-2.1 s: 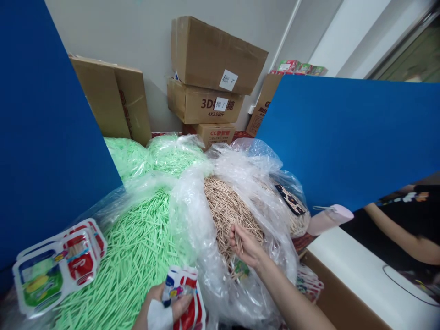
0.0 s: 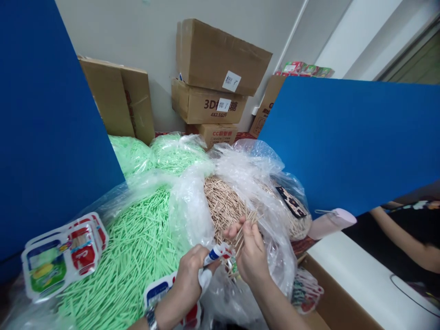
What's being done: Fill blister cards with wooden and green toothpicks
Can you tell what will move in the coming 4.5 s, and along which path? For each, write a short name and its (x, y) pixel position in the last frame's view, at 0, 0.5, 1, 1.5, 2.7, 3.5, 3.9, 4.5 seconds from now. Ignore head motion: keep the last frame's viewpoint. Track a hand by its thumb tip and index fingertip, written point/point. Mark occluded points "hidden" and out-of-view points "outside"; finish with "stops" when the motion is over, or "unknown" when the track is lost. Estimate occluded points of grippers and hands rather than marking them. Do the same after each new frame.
red and green printed blister card: (217, 253) (214, 256) (217, 259) (214, 253) (187, 285) (168, 279) (164, 281) (145, 288)
bunch of wooden toothpicks: (245, 231) (236, 239) (236, 235) (225, 244) hidden hidden hidden hidden
left hand: (217, 259)/(213, 269) (221, 263)/(220, 266) (215, 262)/(217, 266) (212, 256)/(212, 262) (191, 286)/(191, 283) (165, 277)/(164, 285) (161, 277)/(158, 287) (136, 279)/(131, 291)
right hand: (246, 221)/(240, 223) (241, 235)/(230, 237) (240, 230)/(230, 231) (228, 243)/(221, 234) (234, 262)/(228, 252) (236, 240)/(235, 246) (216, 246)/(215, 251) (204, 278)/(201, 282)

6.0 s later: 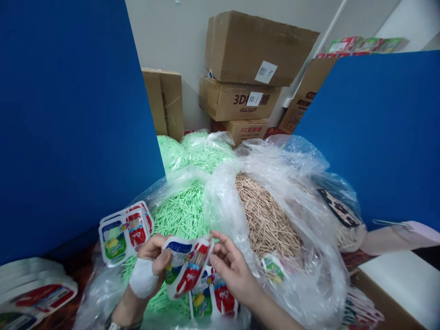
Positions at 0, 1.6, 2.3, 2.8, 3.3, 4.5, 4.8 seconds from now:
red and green printed blister card: (187, 264) (170, 241) (173, 240) (174, 239) hidden (187, 243) (189, 244)
bunch of green toothpicks: hidden hidden hidden (207, 233) (207, 232) (196, 235) hidden
left hand: (169, 250)/(168, 254) (165, 257)/(159, 267) (168, 256)/(160, 268) (171, 255)/(169, 262) unknown
right hand: (216, 253)/(213, 231) (198, 261)/(205, 254) (198, 254)/(201, 256) (206, 221)/(203, 221) (205, 231)/(208, 239) (195, 237)/(187, 232) (203, 221)/(200, 208)

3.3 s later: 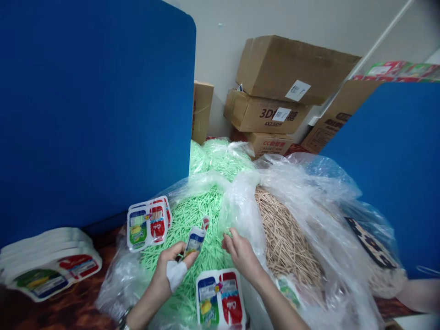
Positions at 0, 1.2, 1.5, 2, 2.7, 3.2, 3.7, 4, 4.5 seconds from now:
red and green printed blister card: hidden (205, 243) (207, 245) (205, 249) (145, 226) stops
stack of printed blister cards: (221, 299) (221, 299) (221, 299) (221, 299) (221, 299) (221, 305) (195, 266) (175, 276) (181, 272)
right hand: (225, 235)/(226, 244) (224, 237)/(215, 230) (229, 224)/(224, 212) (224, 234)/(221, 237) (224, 287)/(223, 269) (222, 288)/(223, 278) (202, 258)/(207, 254) (186, 252)/(188, 245) (192, 243)/(193, 246)

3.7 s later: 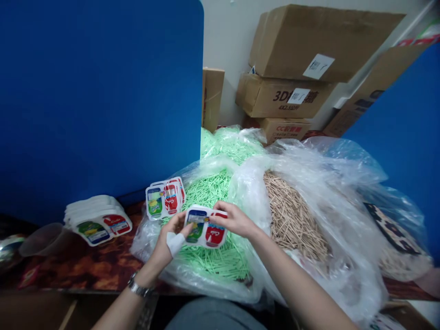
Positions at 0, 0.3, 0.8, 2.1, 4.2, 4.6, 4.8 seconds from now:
red and green printed blister card: hidden hidden hidden (215, 249) hidden (233, 236) (239, 232)
stack of printed blister cards: (206, 227) (188, 235) (192, 230) stops
left hand: (192, 225)/(190, 213) (180, 227)/(179, 223) (181, 234)/(179, 217) (221, 248)/(223, 243) unknown
right hand: (211, 219)/(215, 217) (198, 219)/(199, 214) (203, 212)/(204, 215) (223, 242)/(225, 244) (291, 228)/(290, 230) (299, 222)/(291, 224) (297, 217)/(292, 223)

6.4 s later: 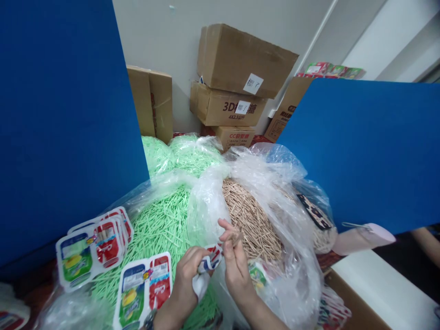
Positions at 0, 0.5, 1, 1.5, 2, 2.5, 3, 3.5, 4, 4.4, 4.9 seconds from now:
red and green printed blister card: (210, 259) (208, 257) (202, 269) (205, 272) (197, 274) (177, 279) (170, 254) (175, 253) (179, 254) (178, 251) (168, 246)
left hand: (210, 265)/(213, 263) (209, 262)/(208, 265) (205, 272)/(203, 271) (206, 277)/(205, 278) (203, 276)/(204, 278) (180, 273)/(178, 283) (167, 268)/(156, 276) (169, 269)/(160, 278) (172, 272)/(163, 281) (170, 269)/(162, 279) (164, 260)/(156, 271)
right hand: (229, 242)/(221, 238) (243, 236)/(237, 217) (252, 274)/(249, 277) (234, 257)/(238, 244) (216, 273)/(206, 259) (180, 260)/(195, 264) (194, 283)/(194, 284) (194, 290)/(194, 293) (190, 297)/(191, 299) (194, 292)/(194, 297) (207, 262)/(205, 270)

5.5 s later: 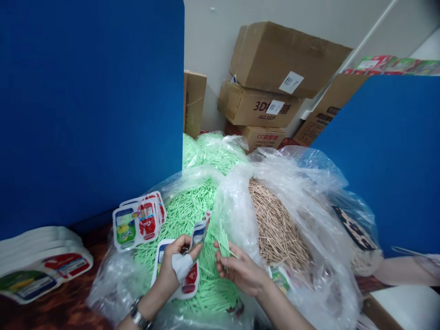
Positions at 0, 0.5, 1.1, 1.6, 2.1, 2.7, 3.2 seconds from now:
red and green printed blister card: (200, 232) (201, 233) (209, 237) (209, 239) (212, 235) (138, 231) (138, 224)
bunch of green toothpicks: (224, 247) (222, 238) (245, 220) hidden hidden hidden hidden
left hand: (199, 244)/(190, 253) (200, 246)/(192, 253) (206, 251)/(203, 261) (209, 251)/(206, 256) (194, 240)/(194, 248) (143, 228)/(140, 224) (136, 224)/(124, 211)
right hand: (221, 258)/(216, 246) (223, 243)/(218, 243) (236, 226)/(225, 227) (234, 235)/(231, 209) (224, 226)/(223, 229) (191, 262)/(194, 248) (191, 246)/(194, 242)

